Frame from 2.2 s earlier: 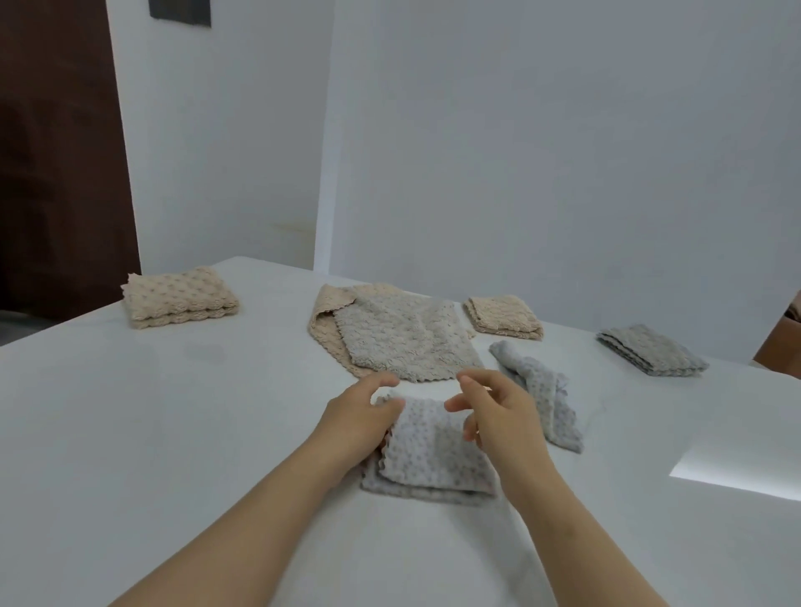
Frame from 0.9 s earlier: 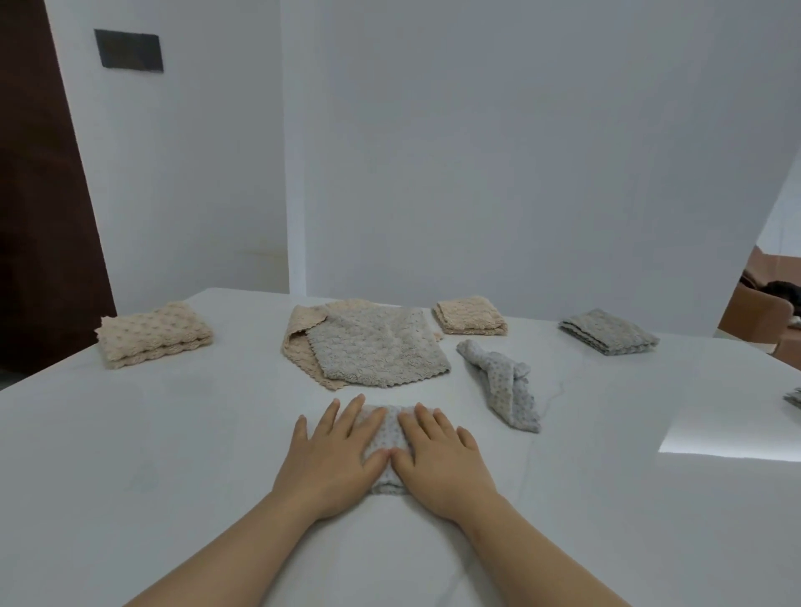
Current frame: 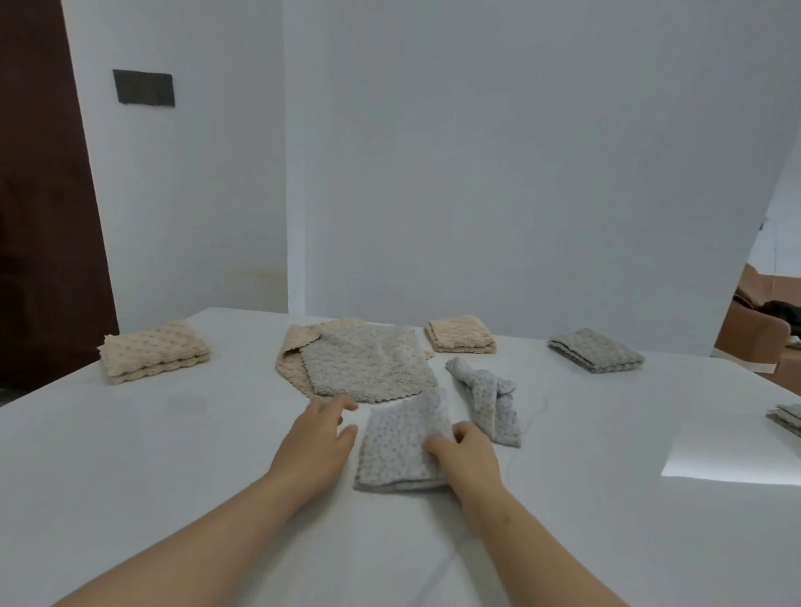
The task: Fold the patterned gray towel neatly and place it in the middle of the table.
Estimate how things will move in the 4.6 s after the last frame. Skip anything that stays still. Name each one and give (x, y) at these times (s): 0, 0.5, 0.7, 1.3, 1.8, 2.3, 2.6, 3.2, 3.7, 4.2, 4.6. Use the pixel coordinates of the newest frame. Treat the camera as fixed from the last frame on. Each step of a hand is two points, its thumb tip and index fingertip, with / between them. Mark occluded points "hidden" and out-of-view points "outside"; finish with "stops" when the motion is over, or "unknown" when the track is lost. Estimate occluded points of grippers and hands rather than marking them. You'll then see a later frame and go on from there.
gray dotted towel: (403, 444) (421, 412) (423, 416) (447, 501) (432, 397) (376, 376) (352, 330) (342, 320) (339, 328) stops
gray textured towel: (365, 360) (365, 360) (361, 365) (342, 406) (354, 454) stops
beige textured towel: (295, 354) (295, 354) (289, 356) (243, 414) (315, 366) stops
left hand: (354, 420)/(360, 401) (366, 393)/(358, 373) (362, 392)/(357, 384) (371, 468)/(340, 488) (423, 396)/(431, 413) (346, 368)/(355, 363) (329, 334)/(331, 324) (317, 326)/(324, 309) (318, 325)/(324, 322) (333, 330)/(318, 322) (324, 332)/(318, 328)
right hand: (425, 444)/(441, 447) (450, 397)/(452, 389) (450, 401)/(448, 394) (479, 471)/(478, 469) (469, 371)/(465, 364) (409, 359)/(410, 346) (378, 326)/(383, 316) (367, 322)/(366, 316) (361, 330)/(361, 329) (357, 328)/(364, 330) (356, 327)/(370, 323)

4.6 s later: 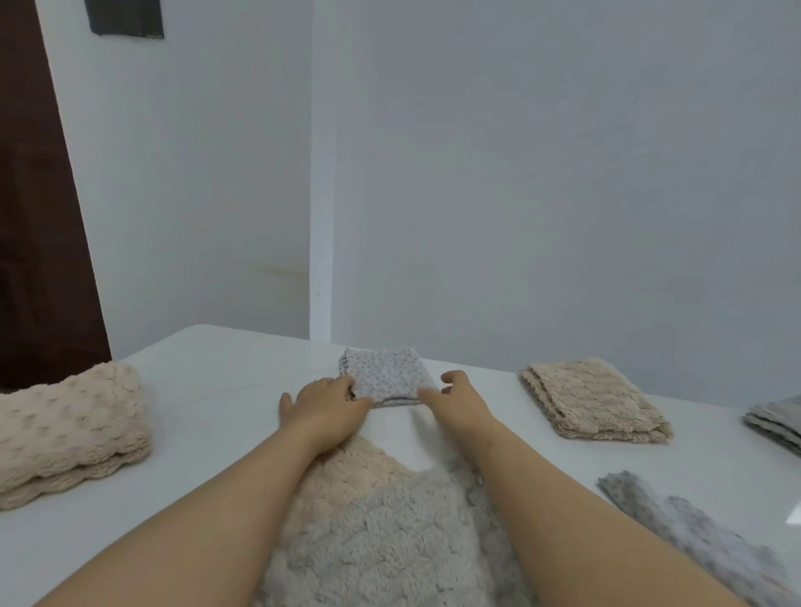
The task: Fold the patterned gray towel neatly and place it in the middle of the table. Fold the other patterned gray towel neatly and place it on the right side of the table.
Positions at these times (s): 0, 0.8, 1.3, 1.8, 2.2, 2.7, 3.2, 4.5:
gray dotted towel with red motifs: (701, 538) (701, 538) (701, 538) (668, 516) (655, 560) outside outside outside
gray textured towel: (390, 546) (390, 546) (407, 538) (433, 519) (458, 578) outside stops
beige textured towel: (344, 478) (344, 478) outside (240, 571) outside outside stops
left hand: (364, 391)/(353, 376) outside outside outside/(428, 602) outside outside outside outside
right hand: (421, 386)/(440, 373) outside outside outside outside outside unknown

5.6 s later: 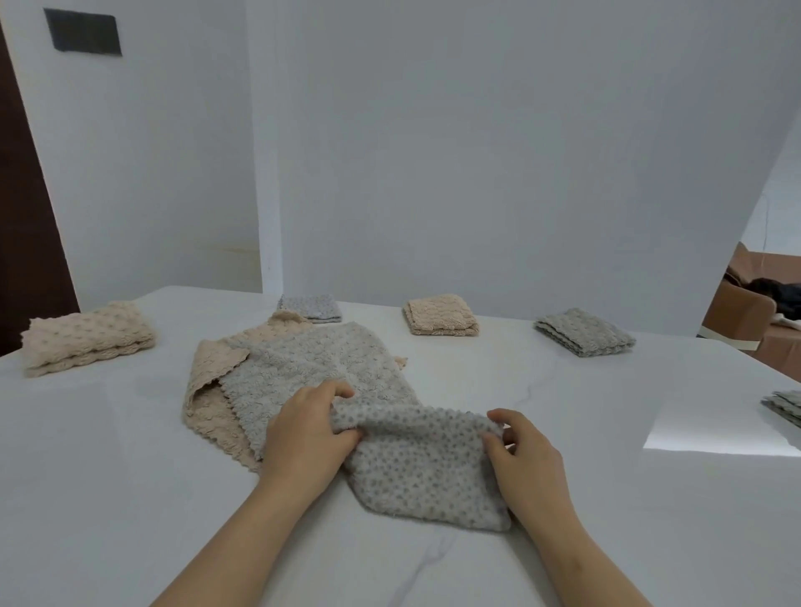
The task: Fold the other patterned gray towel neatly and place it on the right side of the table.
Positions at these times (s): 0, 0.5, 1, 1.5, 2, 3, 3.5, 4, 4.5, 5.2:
gray dotted towel with red motifs: (423, 463) (422, 469) (430, 473) (430, 467) (414, 514) (413, 472) (411, 470) (408, 462) (404, 450) (409, 434)
left hand: (362, 419)/(359, 388) (368, 411)/(370, 406) (373, 408)/(354, 442) (361, 405)/(374, 412) (359, 396)/(362, 386) (348, 407)/(339, 366) (356, 415)/(350, 380) (374, 509)/(365, 497) (344, 488)/(363, 483) (339, 447)/(346, 454)
right hand: (487, 427)/(477, 410) (466, 443)/(461, 418) (489, 439)/(486, 441) (474, 427)/(491, 426) (484, 425)/(488, 417) (469, 395)/(478, 363) (481, 414)/(477, 404) (447, 520)/(456, 489) (461, 524)/(445, 486) (524, 460)/(498, 417)

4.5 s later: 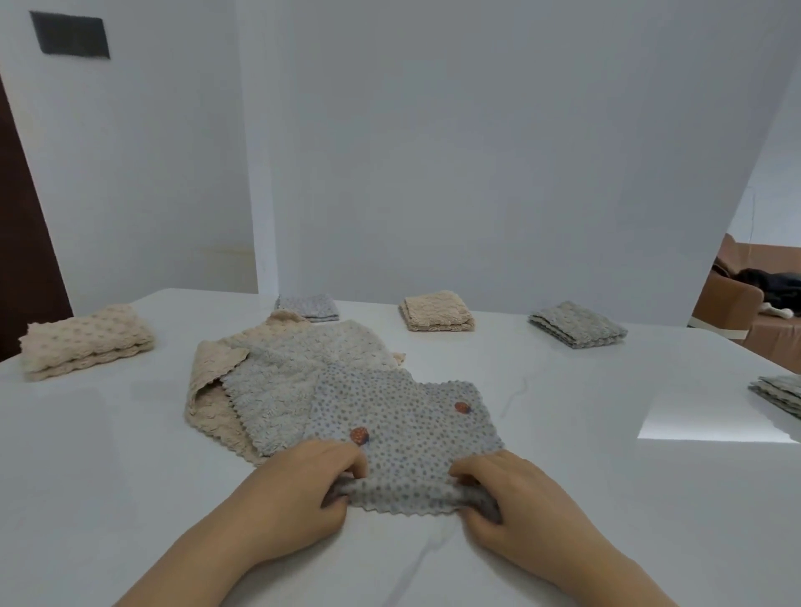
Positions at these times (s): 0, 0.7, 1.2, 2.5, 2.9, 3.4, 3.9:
gray dotted towel with red motifs: (405, 441) (410, 426) (409, 430) (450, 526) (446, 513) stops
left hand: (348, 479)/(367, 473) (343, 440)/(350, 447) (325, 422)/(346, 411) (380, 468)/(371, 470) (385, 500)/(393, 437) (406, 482)/(391, 425) (380, 515)/(368, 487)
right hand: (462, 510)/(446, 474) (522, 447)/(495, 407) (503, 443)/(498, 439) (530, 471)/(543, 487) (504, 471)/(489, 452) (487, 473)/(481, 437) (501, 495)/(512, 484)

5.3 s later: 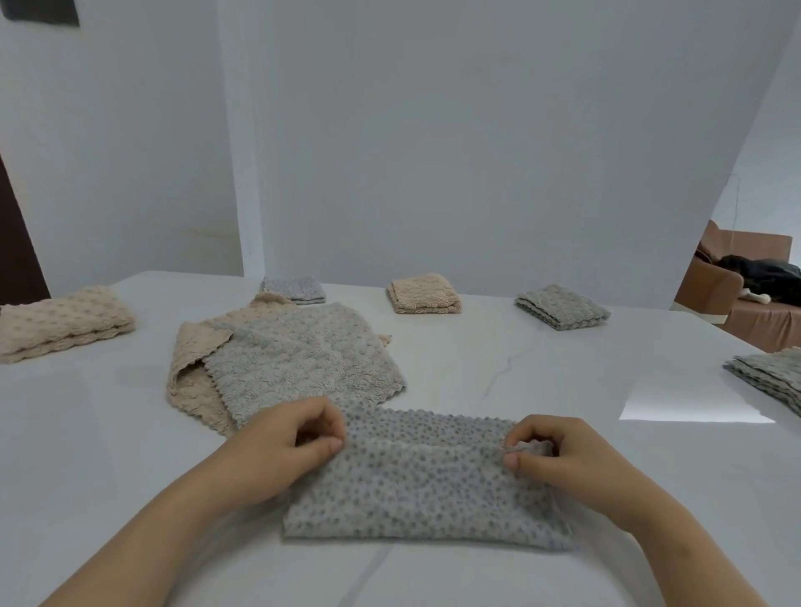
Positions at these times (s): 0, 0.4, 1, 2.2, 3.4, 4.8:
gray dotted towel with red motifs: (428, 479) (437, 462) (430, 458) (426, 455) (450, 451) (395, 452)
left hand: (342, 444)/(346, 446) (372, 423)/(368, 399) (345, 405)/(356, 397) (343, 394)/(343, 400) (407, 451)/(421, 415) (383, 389)/(391, 372)
right hand: (497, 458)/(500, 460) (509, 415)/(505, 422) (500, 419)/(502, 424) (501, 426)/(504, 419) (501, 421)/(525, 437) (399, 429)/(412, 421)

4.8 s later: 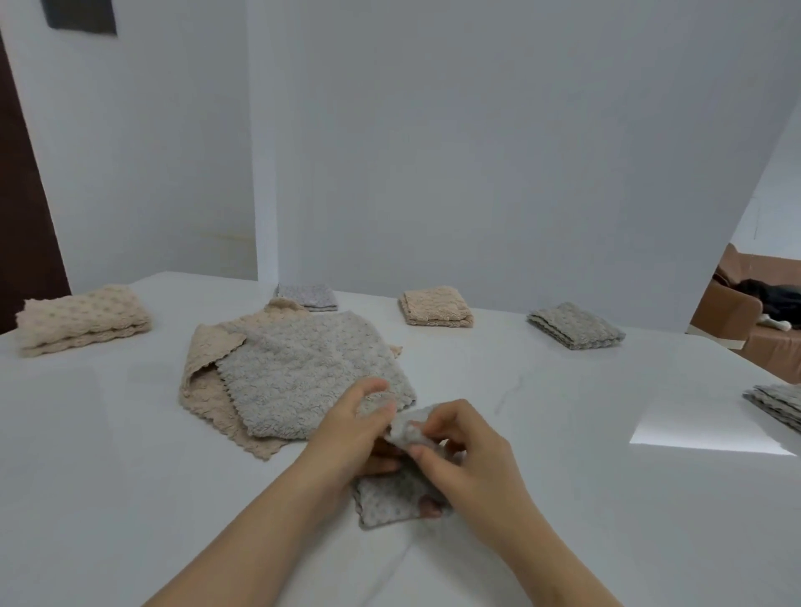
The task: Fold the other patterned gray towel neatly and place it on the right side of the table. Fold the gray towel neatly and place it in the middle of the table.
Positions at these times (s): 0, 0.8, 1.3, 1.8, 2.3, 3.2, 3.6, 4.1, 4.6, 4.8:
gray dotted towel with red motifs: (405, 468) (402, 467) (400, 468) (425, 460) (700, 604) outside outside outside hidden hidden
left hand: (395, 402)/(403, 386) (384, 414)/(389, 395) (399, 463)/(385, 423) (404, 446)/(398, 418) (657, 587)/(684, 599) outside (738, 561)/(732, 530) (381, 450)/(386, 444) (367, 418)/(357, 387) (344, 375)/(344, 379)
right hand: (411, 444)/(424, 438) (421, 441)/(405, 410) (413, 452)/(408, 426) (459, 455)/(477, 472) (758, 578)/(752, 570) outside outside (467, 462)/(454, 438) (416, 401)/(407, 389) (407, 403)/(401, 377)

